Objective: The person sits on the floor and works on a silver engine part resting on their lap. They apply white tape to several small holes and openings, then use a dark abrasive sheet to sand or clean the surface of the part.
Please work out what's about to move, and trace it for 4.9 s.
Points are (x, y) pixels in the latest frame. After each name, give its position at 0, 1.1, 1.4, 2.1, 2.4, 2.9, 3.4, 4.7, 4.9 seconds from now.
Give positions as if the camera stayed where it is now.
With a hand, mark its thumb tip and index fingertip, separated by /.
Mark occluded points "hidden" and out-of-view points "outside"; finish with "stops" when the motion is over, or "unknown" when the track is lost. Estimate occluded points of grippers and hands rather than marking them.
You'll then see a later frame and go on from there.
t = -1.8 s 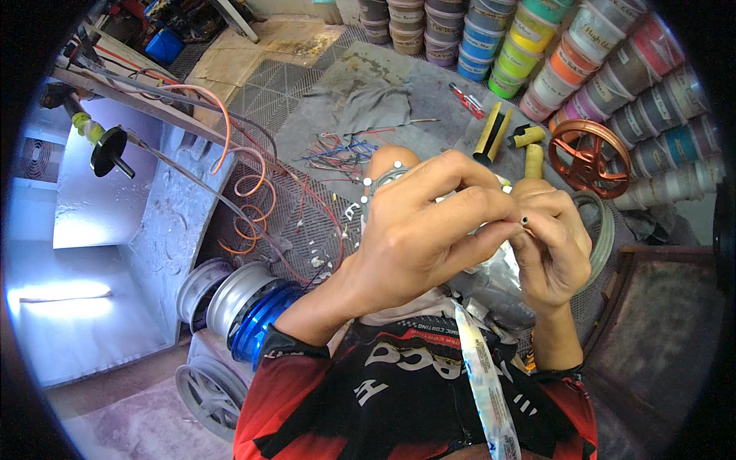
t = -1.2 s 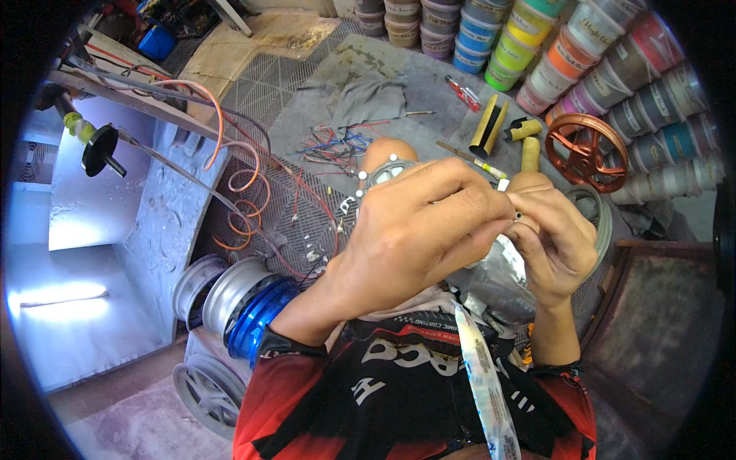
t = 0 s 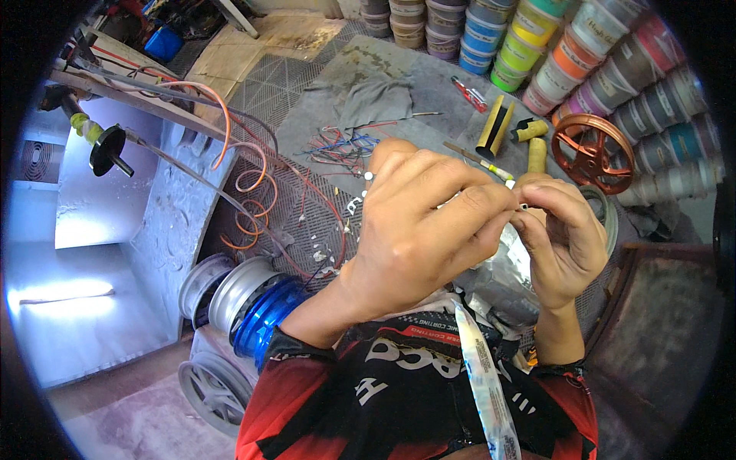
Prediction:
small rolled yellow sandpaper plug: (522, 207) (513, 228) (540, 224) (464, 224) (442, 178) (419, 160) (426, 169) (420, 181) (422, 182)
piece of white tape: hidden (503, 226) (450, 174) (487, 156) (405, 126) (381, 138) (370, 127) (321, 138) (324, 137)
silver engine cover: (497, 270) (497, 270) (497, 270) (497, 270) (497, 270) (497, 270) (497, 270) (423, 224) (426, 225)
left hand: (485, 215)/(503, 199) (495, 224)/(488, 205) (446, 178)/(451, 155) (446, 225)/(456, 141) (428, 181)/(379, 114) (407, 154)/(374, 132) (396, 161)/(362, 126) (349, 172)/(313, 145) (353, 174)/(315, 142)
right hand: (504, 213)/(526, 193) (498, 230)/(512, 215) (532, 225)/(542, 207) (469, 229)/(482, 193) (450, 194)/(446, 178) (440, 169)/(424, 156) (448, 178)/(426, 161) (438, 188)/(425, 176) (435, 191)/(425, 176)

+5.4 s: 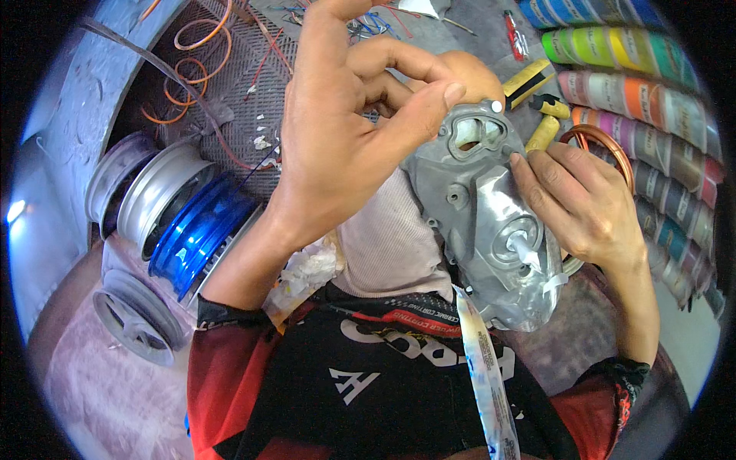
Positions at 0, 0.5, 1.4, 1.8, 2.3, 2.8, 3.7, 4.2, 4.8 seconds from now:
small rolled yellow sandpaper plug: (514, 155) (515, 156) hidden hidden (596, 229) (618, 307) (613, 327) (609, 328) (609, 335)
piece of white tape: (416, 5) (419, 18) (423, 44) (463, 61) (595, 159) (641, 275) (631, 304) (646, 301) (653, 283)
silver engine cover: (492, 216) (491, 216) (489, 221) (485, 221) (505, 264) stops
left hand: (443, 98)/outside (447, 101)/outside (393, 90)/(376, 11) (443, 113)/(426, 26) (556, 231)/(589, 117) (597, 300)/(664, 282) (601, 325)/(647, 299) (596, 329)/(661, 309) (597, 329)/(661, 280)
right hand: (545, 196)/(527, 160) (538, 192)/(532, 160) (554, 200)/(548, 174) (542, 197)/(548, 190) (601, 241)/(614, 234) (597, 307)/(608, 291) (600, 327)/(612, 316) (608, 326)/(620, 326) (595, 340)/(615, 328)

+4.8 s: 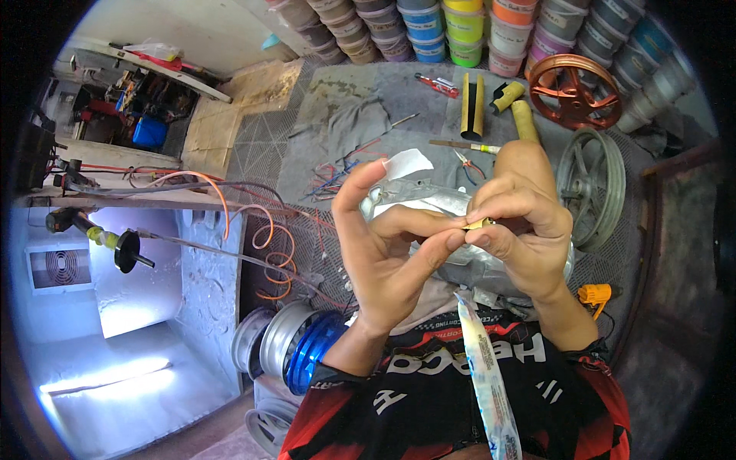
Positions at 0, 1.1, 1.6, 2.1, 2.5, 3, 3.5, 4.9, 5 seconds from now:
small rolled yellow sandpaper plug: (478, 223) (460, 223) (461, 231) (455, 229) (453, 225) (463, 220) (463, 219) (454, 242) (465, 234)
piece of white tape: (407, 163) (389, 178) (410, 174) (419, 195) (404, 179) (411, 193) (396, 212) (405, 174) (400, 166)
left hand: (452, 233)/(369, 170) (441, 233)/(352, 177) (445, 231)/(378, 174) (443, 232)/(395, 196) (446, 230)/(378, 186) (448, 232)/(386, 190) (445, 230)/(371, 208) (446, 240)/(375, 182) (445, 239)/(369, 175)
right hand: (466, 242)/(470, 213) (468, 225)/(466, 210) (469, 224)/(470, 209) (472, 224)/(469, 208) (475, 221)/(471, 210) (467, 226)/(469, 210) (465, 226)/(467, 207) (472, 247)/(470, 238) (471, 238)/(475, 237)

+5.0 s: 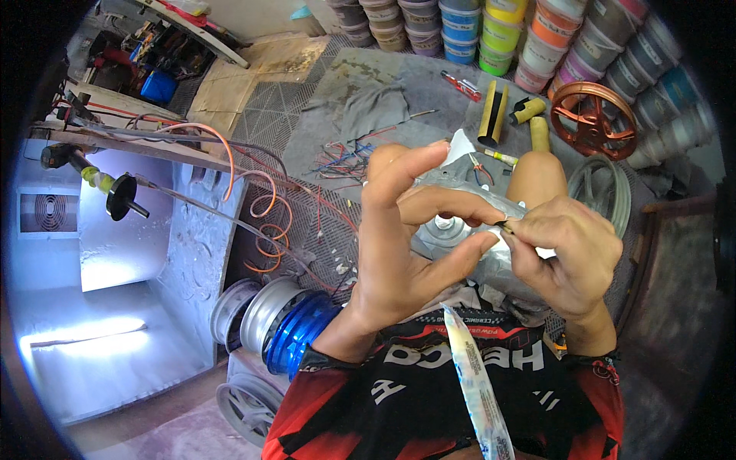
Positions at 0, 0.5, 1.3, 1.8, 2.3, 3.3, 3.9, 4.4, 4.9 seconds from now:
small rolled yellow sandpaper plug: (505, 227) (500, 229) (489, 220) (453, 187) (415, 154) (449, 179) (443, 177) stops
piece of white tape: (459, 147) (446, 153) (297, 150) (414, 137) (351, 142) (287, 153) (291, 150) (286, 150) (432, 126)
silver engine cover: (474, 236) (474, 236) (474, 236) (474, 236) (474, 236) (474, 236) (474, 236) (474, 236) (471, 185)
left hand: (482, 229)/(435, 147) (480, 230)/(421, 151) (360, 206)/(275, 159) (442, 205)/(396, 143) (408, 167)/(356, 103) (326, 180)/(280, 157) (330, 181)/(282, 155) (328, 183)/(280, 154) (431, 183)/(422, 123)
right hand: (507, 232)/(517, 230) (503, 237)/(511, 242) (492, 225)/(502, 213) (460, 189)/(465, 186) (439, 159)/(437, 150) (472, 181)/(462, 175) (470, 181)/(463, 174) (471, 171)/(453, 159) (495, 161)/(489, 149)

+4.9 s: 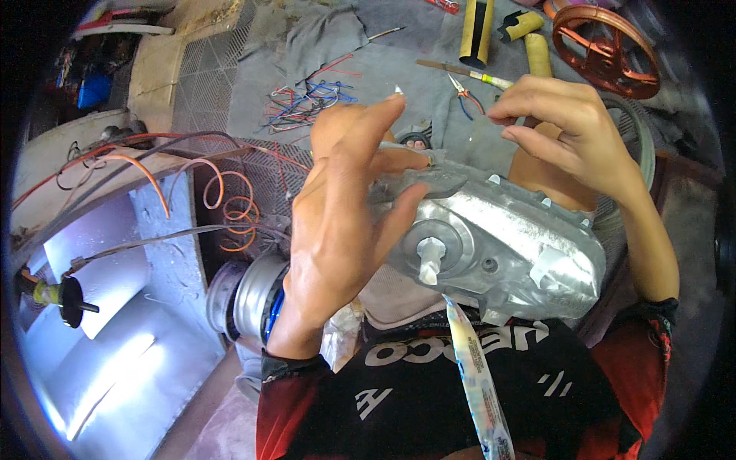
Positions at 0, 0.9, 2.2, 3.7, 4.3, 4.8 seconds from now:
small rolled yellow sandpaper plug: (428, 160) (431, 162) hidden hidden hidden (552, 193)
piece of white tape: (399, 91) (436, 96) (510, 145) (521, 143) (530, 142) (596, 222)
silver engine cover: (483, 239) (486, 244) (544, 259) (493, 250) (491, 250) (532, 300)
left hand: (408, 185)/(379, 96) (425, 174)/(437, 100) (463, 159)/(474, 97) (409, 161)/(400, 153) (400, 167)/(398, 156) (530, 218)/(533, 203)
right hand: (511, 133)/(501, 114) (541, 153)/(535, 135) (530, 144)/(518, 142) (534, 144)/(532, 142) (542, 148)/(541, 140) (596, 231)/(607, 208)

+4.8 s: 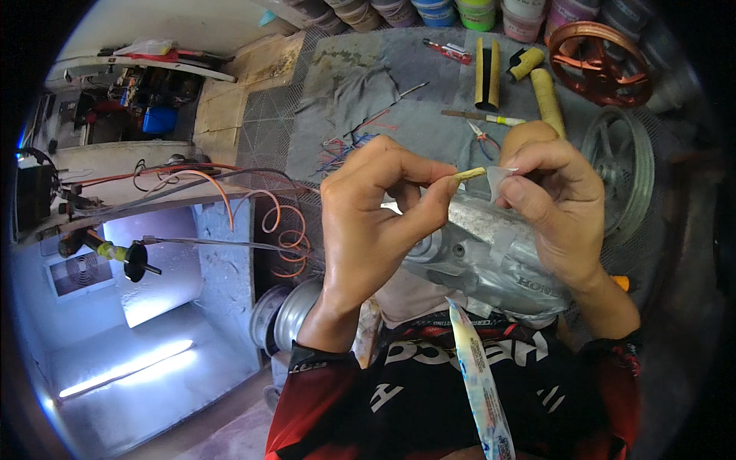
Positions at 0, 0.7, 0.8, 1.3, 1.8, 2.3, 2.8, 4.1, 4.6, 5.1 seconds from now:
small rolled yellow sandpaper plug: (469, 174) (486, 200) (486, 202) (519, 255) (518, 266) (516, 269) (524, 275) (468, 265) (468, 250) (445, 190)
piece of white tape: (499, 182) (503, 188) (505, 193) (528, 265) (525, 285) (530, 288) (538, 285) (485, 269) (464, 224) (445, 188)
left hand: (445, 188)/(441, 176) (466, 209)/(462, 201) (466, 209)/(460, 201) (481, 256)/(483, 255) (481, 269)/(480, 258) (476, 276)/(478, 259) (471, 292)/(490, 273) (453, 284)/(454, 260) (452, 266)/(457, 247) (432, 195)/(432, 191)
right hand: (502, 188)/(507, 169) (494, 205)/(518, 169) (496, 204)/(531, 155) (509, 275)/(514, 245) (503, 285)/(504, 252) (498, 279)/(506, 259) (500, 297)/(521, 264) (473, 275)/(480, 262) (475, 256)/(482, 242) (456, 198)/(458, 188)

